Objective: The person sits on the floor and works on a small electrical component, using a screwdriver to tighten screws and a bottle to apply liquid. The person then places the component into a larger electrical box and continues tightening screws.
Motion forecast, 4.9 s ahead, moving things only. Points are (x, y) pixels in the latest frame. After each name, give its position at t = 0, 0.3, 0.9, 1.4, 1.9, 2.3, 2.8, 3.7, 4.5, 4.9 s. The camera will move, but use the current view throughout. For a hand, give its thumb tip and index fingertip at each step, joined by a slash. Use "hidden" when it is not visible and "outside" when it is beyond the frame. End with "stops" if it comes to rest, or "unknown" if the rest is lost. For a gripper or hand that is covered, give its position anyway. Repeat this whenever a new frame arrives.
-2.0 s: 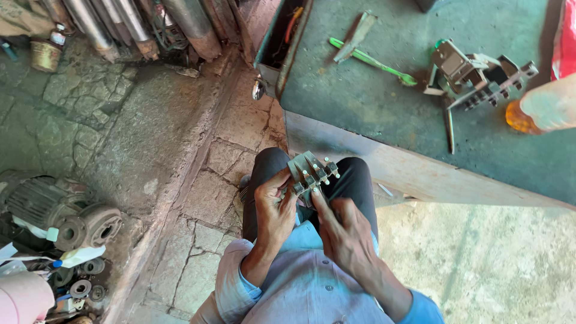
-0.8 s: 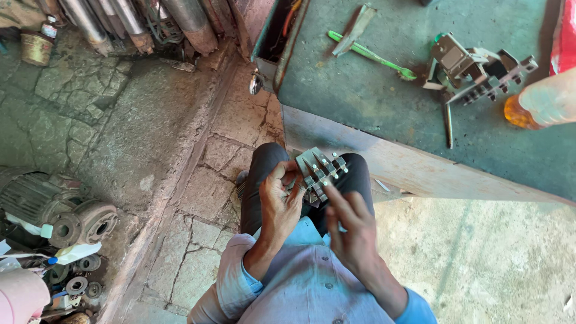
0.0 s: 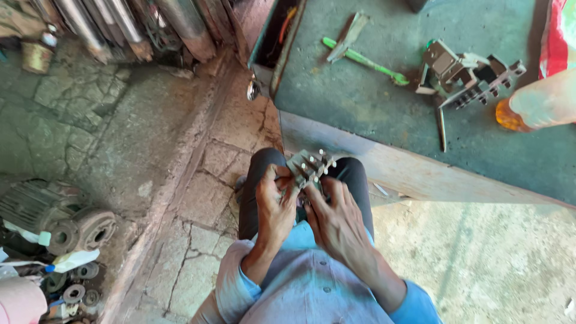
grey contact carrier with silver contacts: (310, 170) (308, 169) (301, 173) (312, 175) (307, 178) (309, 177) (316, 176) (317, 177) (323, 178) (316, 185)
dark folded sandpaper strip: hidden hidden hidden hidden (345, 200) (347, 198) (338, 198) (323, 198) (330, 201) (322, 208)
left hand: (301, 178)/(293, 178) (299, 179)/(293, 180) (290, 183)/(285, 184) (296, 185)/(290, 184) (294, 182)/(284, 180) (297, 183)/(288, 178) (301, 182)/(294, 179) (306, 181)/(299, 179) (309, 182)/(303, 179) (301, 192)/(296, 192)
right hand: (309, 212)/(307, 185) (307, 213)/(306, 188) (303, 217)/(301, 192) (313, 221)/(307, 192) (368, 206)/(339, 198) (371, 201)/(345, 198) (343, 213)/(340, 186) (316, 222)/(315, 192) (327, 226)/(324, 196) (321, 234)/(315, 205)

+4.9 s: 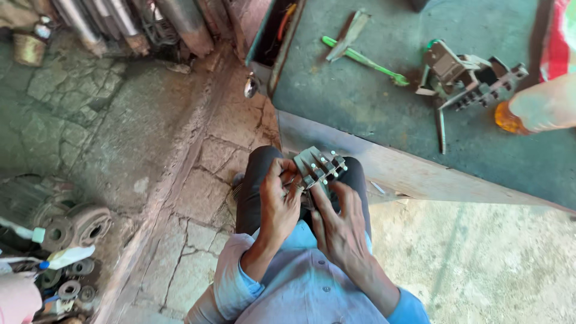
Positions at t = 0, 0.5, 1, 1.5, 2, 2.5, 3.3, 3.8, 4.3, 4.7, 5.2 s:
grey contact carrier with silver contacts: (318, 169) (320, 166) (328, 165) (330, 161) (329, 160) (329, 159) (333, 160) (320, 162) (324, 162) (328, 166) (337, 167)
dark folded sandpaper strip: (322, 191) (326, 187) (332, 188) (331, 181) (339, 186) (330, 180) (332, 183) (324, 186) (325, 182) (331, 188) (339, 188)
left hand: (302, 174)/(297, 173) (305, 171)/(301, 168) (313, 164)/(308, 161) (312, 165)/(309, 160) (313, 161)/(311, 156) (310, 164)/(309, 158) (313, 165)/(308, 161) (301, 167)/(299, 163) (308, 166)/(304, 163) (311, 168)/(309, 165) (318, 173)/(318, 167)
right hand: (317, 217)/(315, 187) (319, 214)/(318, 182) (325, 218)/(328, 188) (325, 210)/(330, 180) (329, 206)/(332, 172) (322, 205)/(328, 174) (323, 207)/(328, 181) (318, 211)/(318, 180) (318, 207)/(318, 176) (326, 213)/(326, 183) (338, 211)/(337, 183)

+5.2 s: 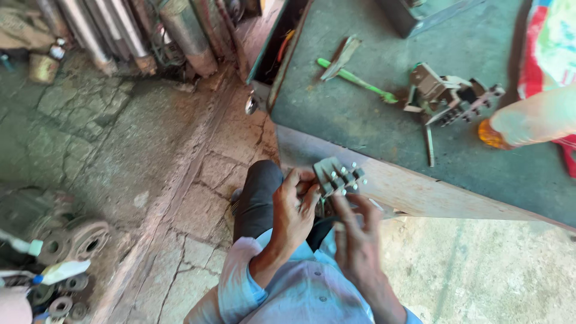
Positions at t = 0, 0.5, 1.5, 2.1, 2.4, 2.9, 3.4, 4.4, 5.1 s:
grey contact carrier with silver contacts: (337, 178) (341, 177) (347, 183) (331, 160) (327, 150) (321, 137) (331, 126) (386, 52) (515, 117)
dark folded sandpaper strip: (337, 199) (343, 198) (354, 206) (334, 174) (330, 164) (333, 148) (330, 132) (378, 74) (505, 111)
left hand: (318, 185)/(317, 179) (329, 184)/(325, 181) (326, 187)/(323, 181) (314, 171)/(311, 168) (311, 164)/(310, 160) (309, 146)/(308, 144) (311, 141)/(312, 142) (353, 74)/(359, 69) (470, 116)/(469, 124)
right hand: (339, 224)/(338, 195) (340, 223)/(338, 194) (350, 230)/(347, 201) (329, 201)/(326, 177) (325, 195)/(323, 169) (323, 175)/(321, 155) (328, 173)/(326, 145) (368, 137)/(369, 97) (440, 147)/(476, 124)

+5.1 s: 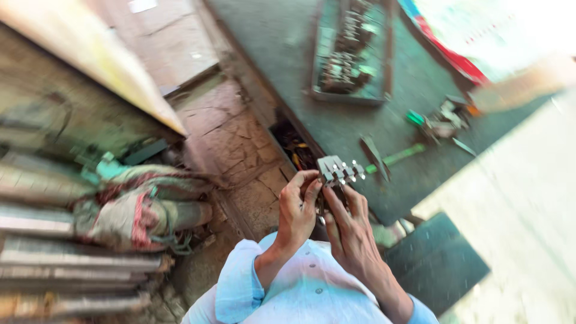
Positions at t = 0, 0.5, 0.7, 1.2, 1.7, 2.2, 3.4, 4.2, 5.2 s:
grey contact carrier with silver contacts: (338, 174) (382, 135) (395, 138) (390, 135) stops
dark folded sandpaper strip: (337, 193) (392, 158) (399, 151) hidden hidden hidden (413, 156) stops
green-handled screwdriver: (441, 134) (441, 134) (441, 134) (441, 134) (425, 141) (419, 135) (387, 113) (387, 130) (343, 110)
open metal electrical box: (353, 45) (353, 45) (353, 45) (353, 45) (353, 45) (340, 49) (340, 51) (329, 60) (320, 70)
left hand: (318, 180)/(320, 177) (366, 134)/(365, 133) (382, 138)/(381, 138) (381, 134)/(377, 125) (337, 104)/(336, 99) (328, 103)/(328, 105) (324, 103)/(324, 104) (307, 105)/(309, 107) (275, 113)/(272, 113)
right hand: (328, 216)/(327, 188) (407, 168)/(403, 152) (402, 156)/(406, 145) (417, 118)/(423, 109) (397, 108)/(398, 115) (394, 106)/(394, 108) (363, 93)/(362, 89) (394, 109)/(406, 103) (369, 64)/(348, 70)

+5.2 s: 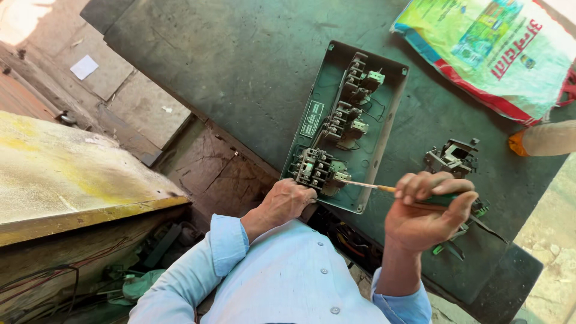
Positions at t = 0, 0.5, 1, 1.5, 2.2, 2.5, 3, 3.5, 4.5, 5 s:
green-handled screwdriver: (400, 191) (324, 171) (299, 164) (293, 164) (291, 164) (292, 165) (287, 169) (282, 169) (284, 171) (280, 166)
open metal electrical box: (345, 126) (332, 114) (322, 111) (323, 114) (321, 106) (321, 106) (321, 108) stops
left hand: (312, 201)/(307, 201) (292, 195)/(291, 196) (282, 190)/(281, 187) (282, 176)/(294, 135) stops
right hand: (475, 199)/(436, 196) (364, 171)/(344, 178) (327, 164)/(315, 172) (316, 163)/(304, 172) (301, 162)/(291, 166) (299, 164)/(289, 169) (290, 169)/(281, 174) (288, 163)/(276, 160) (290, 170)/(281, 171) (289, 162)/(280, 163)

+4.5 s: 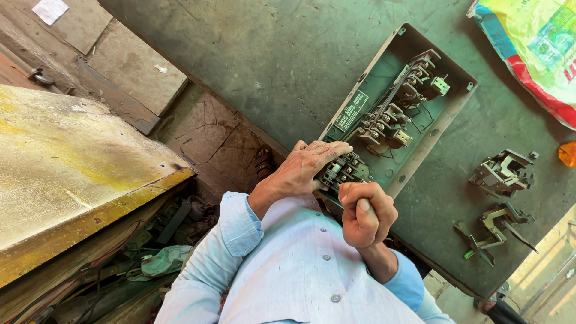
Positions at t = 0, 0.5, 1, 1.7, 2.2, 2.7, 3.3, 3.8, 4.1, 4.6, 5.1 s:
green-handled screwdriver: (353, 199) (354, 196) (358, 196) (351, 203) (354, 204) (355, 201) (359, 204) (357, 207) (352, 208) (355, 189) (329, 186)
left hand: (324, 186)/(349, 149) (325, 189)/(348, 147) (325, 190)/(349, 149) (322, 183)/(348, 151) (324, 187)/(349, 148) (340, 198)/(345, 194) (336, 203)/(351, 196) (337, 208)/(351, 196) (340, 205)/(352, 191) (338, 191)/(345, 186) (334, 188)/(337, 183)
right hand: (362, 200)/(349, 198) (369, 195)/(352, 190) (382, 203)/(357, 194) (355, 210)/(341, 211) (374, 207)/(352, 192) (368, 202)/(356, 195) (371, 208)/(358, 198) (364, 206)/(352, 207) (355, 205)/(345, 210) (366, 182)/(347, 176) (339, 183)/(324, 197)

